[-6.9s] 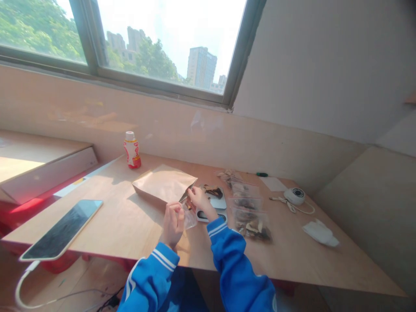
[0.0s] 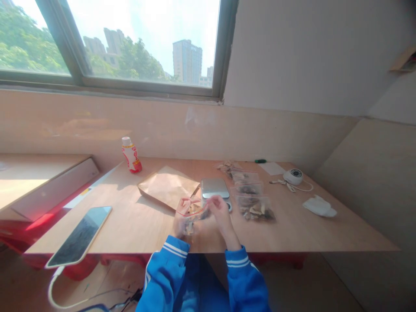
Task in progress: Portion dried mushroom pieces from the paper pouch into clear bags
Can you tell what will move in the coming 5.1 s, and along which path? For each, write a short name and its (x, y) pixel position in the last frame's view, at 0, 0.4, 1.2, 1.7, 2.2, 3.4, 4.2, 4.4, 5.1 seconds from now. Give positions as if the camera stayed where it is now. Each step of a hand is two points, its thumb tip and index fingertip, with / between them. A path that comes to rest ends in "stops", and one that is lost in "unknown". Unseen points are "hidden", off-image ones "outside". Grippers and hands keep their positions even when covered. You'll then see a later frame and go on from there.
clear zip bag: (196, 216) (210, 216) (206, 218) (209, 217) (209, 218) (207, 219) stops
left hand: (191, 200)/(189, 202) (190, 202)/(198, 202) (190, 201)/(193, 202) (194, 203)/(194, 204) (194, 204)/(194, 203) (195, 205)/(192, 204) (196, 207)/(194, 205) stops
right hand: (208, 199)/(210, 201) (230, 197)/(232, 201) (221, 205)/(220, 206) (230, 204)/(225, 203) (231, 204)/(227, 205) (226, 206)/(224, 207) (221, 209)/(222, 212) (221, 209)/(221, 211) (218, 211)/(216, 208)

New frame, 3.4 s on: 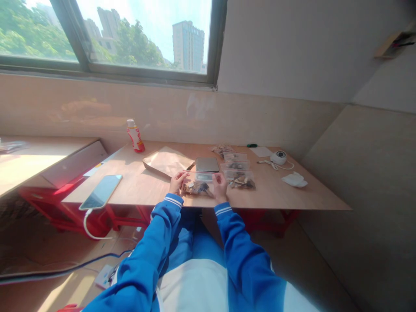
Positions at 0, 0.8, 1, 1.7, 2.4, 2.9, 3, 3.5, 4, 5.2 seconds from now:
left hand: (188, 173)/(187, 174) (190, 175)/(188, 175) (190, 175)/(188, 176) (191, 175)/(190, 176) (192, 176)/(191, 178) (195, 178)/(194, 178) (194, 178)/(193, 178) (195, 179)/(194, 181) stops
right hand: (213, 175)/(213, 176) (209, 177)/(210, 180) (209, 177)/(210, 179) (206, 178)/(206, 177) (206, 178)/(207, 179) (206, 178)/(207, 178) (205, 178)/(205, 178) (204, 179)/(205, 181) (199, 180)/(200, 179) (200, 179)/(199, 182)

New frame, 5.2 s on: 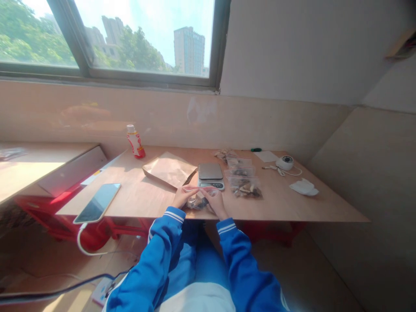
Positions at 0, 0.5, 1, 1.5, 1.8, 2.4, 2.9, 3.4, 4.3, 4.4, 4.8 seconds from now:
brown paper pouch: (170, 170) (170, 170) (170, 170) (170, 170) (170, 170) (170, 170) (170, 169) (167, 160) (177, 165) (178, 166) (188, 166)
clear zip bag: (198, 200) (200, 199) (232, 194) (241, 194) (240, 195) (240, 196) (241, 197) (240, 197) (239, 201) (233, 205) (224, 193)
left hand: (200, 189)/(199, 189) (191, 182)/(196, 189) (182, 179)/(190, 183) (187, 180)/(193, 189) (192, 182)/(196, 190) (179, 189)/(177, 188) (170, 183)/(171, 177) (157, 161)/(153, 159) (172, 180)/(166, 184) (178, 179)/(174, 183) (182, 180)/(179, 175)
right hand: (203, 188)/(203, 191) (217, 183)/(208, 195) (247, 181)/(239, 192) (251, 189)/(255, 184) (251, 190)/(252, 185) (251, 190)/(251, 186) (251, 189)/(251, 186) (251, 190)/(250, 186) (248, 195)/(242, 190) (239, 193)/(237, 193) (219, 181)/(220, 185)

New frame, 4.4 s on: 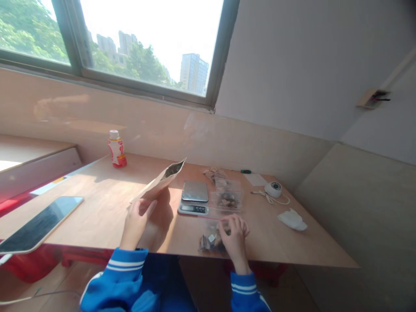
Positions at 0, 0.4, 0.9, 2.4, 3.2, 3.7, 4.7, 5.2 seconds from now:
brown paper pouch: (158, 185) (170, 186) (169, 184) (171, 193) (163, 185) (163, 185) (161, 189) (162, 190)
clear zip bag: (216, 237) (206, 224) (185, 220) (178, 228) (175, 213) (174, 216) (180, 206) (175, 207)
left hand: (154, 202)/(151, 205) (159, 203)/(158, 196) (157, 201)/(165, 187) (181, 204)/(181, 215) (172, 200)/(174, 207) (174, 204)/(175, 211) (169, 203)/(174, 202) (169, 204)/(174, 200)
right hand: (225, 223)/(222, 222) (203, 208)/(203, 213) (190, 205)/(189, 207) (180, 211)/(180, 212) (174, 205)/(173, 209) (180, 206)/(179, 208) (191, 199)/(191, 201) (184, 199)/(185, 196)

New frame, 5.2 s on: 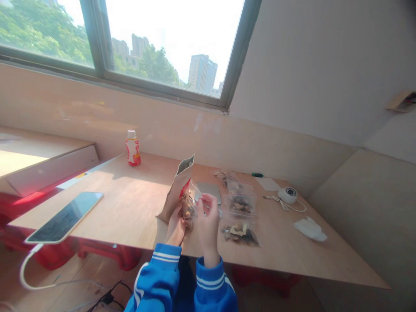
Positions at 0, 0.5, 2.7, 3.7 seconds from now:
right hand: (201, 201)/(201, 197) (204, 197)/(197, 193) (187, 206)/(184, 204) (192, 170)/(191, 162)

